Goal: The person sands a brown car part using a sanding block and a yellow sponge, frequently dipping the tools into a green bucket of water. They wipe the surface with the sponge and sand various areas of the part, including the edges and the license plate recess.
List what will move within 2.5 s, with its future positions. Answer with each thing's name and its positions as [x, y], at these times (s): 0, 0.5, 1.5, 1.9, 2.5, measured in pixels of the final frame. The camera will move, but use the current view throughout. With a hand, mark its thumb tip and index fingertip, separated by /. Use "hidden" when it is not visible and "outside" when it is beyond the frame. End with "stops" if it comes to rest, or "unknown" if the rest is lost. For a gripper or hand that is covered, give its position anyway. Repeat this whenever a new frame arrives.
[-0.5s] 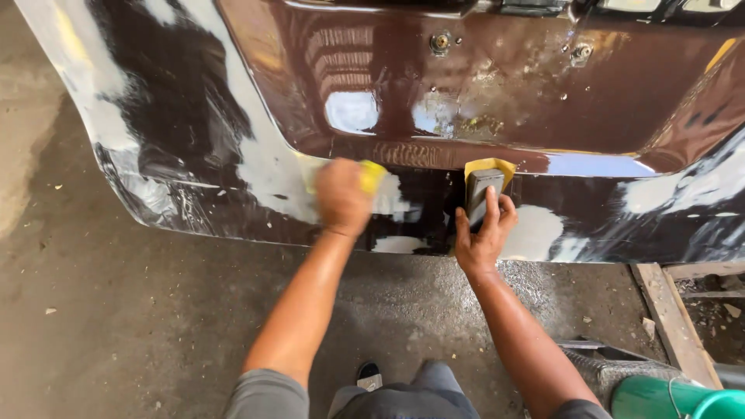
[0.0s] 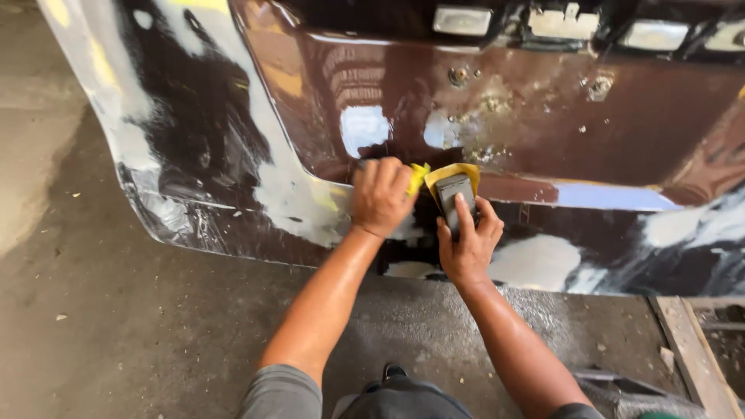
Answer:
yellow sponge: [410, 178] [359, 171] [198, 93] outside outside
gray sanding block with yellow sandpaper: [455, 196] [436, 177] [292, 121] [229, 68] [156, 89]
left hand: [411, 185]/[406, 172] [367, 182]/[354, 169] [198, 93]/[193, 82] outside outside
right hand: [443, 221]/[460, 196] [431, 207]/[441, 179] [288, 151]/[291, 121] [230, 106]/[228, 70] [170, 127]/[150, 90]

